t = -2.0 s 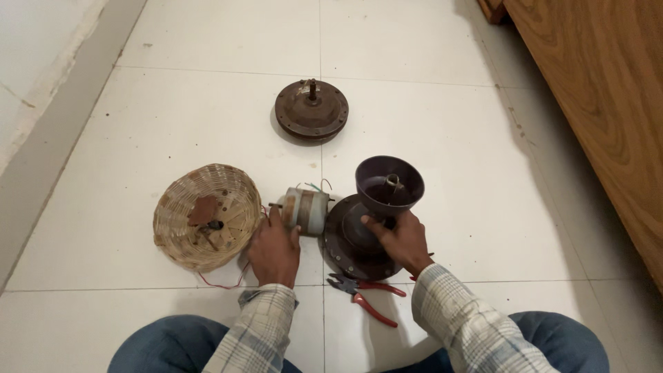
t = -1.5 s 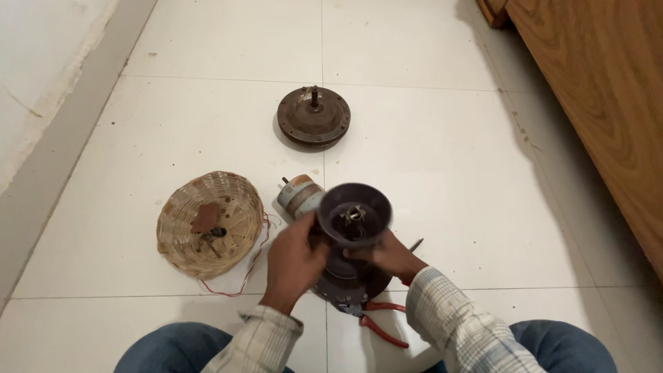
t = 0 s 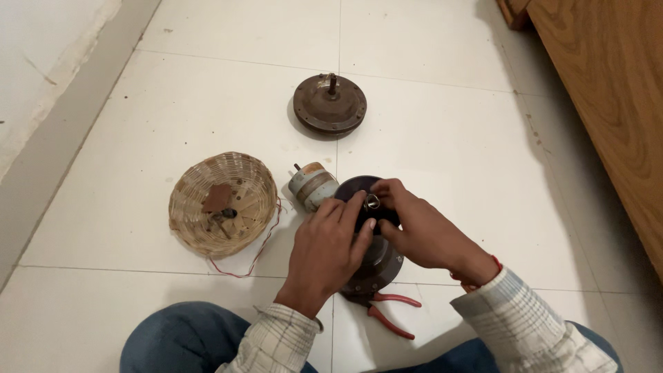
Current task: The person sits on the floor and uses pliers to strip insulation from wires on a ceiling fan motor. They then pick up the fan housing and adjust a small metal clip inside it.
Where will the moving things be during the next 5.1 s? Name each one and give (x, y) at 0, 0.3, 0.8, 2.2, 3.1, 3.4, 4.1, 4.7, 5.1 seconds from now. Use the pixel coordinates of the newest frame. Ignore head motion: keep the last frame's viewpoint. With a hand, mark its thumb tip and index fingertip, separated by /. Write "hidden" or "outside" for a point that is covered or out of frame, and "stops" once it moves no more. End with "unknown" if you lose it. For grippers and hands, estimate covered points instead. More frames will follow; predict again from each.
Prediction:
left hand: (371, 222)/(359, 192) (376, 221)/(356, 178) (373, 217)/(349, 175) (371, 208)/(366, 200) (370, 208)/(365, 208) (372, 213)/(367, 203) stops
right hand: (379, 223)/(376, 190) (379, 220)/(380, 178) (378, 219)/(380, 168) (390, 208)/(384, 196) stops

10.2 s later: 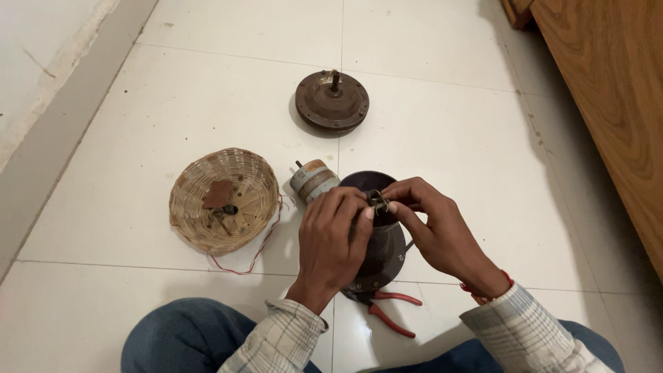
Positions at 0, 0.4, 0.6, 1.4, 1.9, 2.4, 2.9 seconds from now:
left hand: (367, 210)/(364, 211) (371, 210)/(362, 208) (371, 210)/(361, 211) (362, 203)/(355, 202) (373, 206)/(372, 195) (374, 205)/(374, 195) (378, 207)/(379, 198)
right hand: (391, 206)/(386, 196) (390, 205)/(385, 197) (391, 205)/(386, 197) (400, 204)/(396, 193) (402, 205)/(398, 193) (401, 210)/(399, 198) (408, 200)/(400, 214)

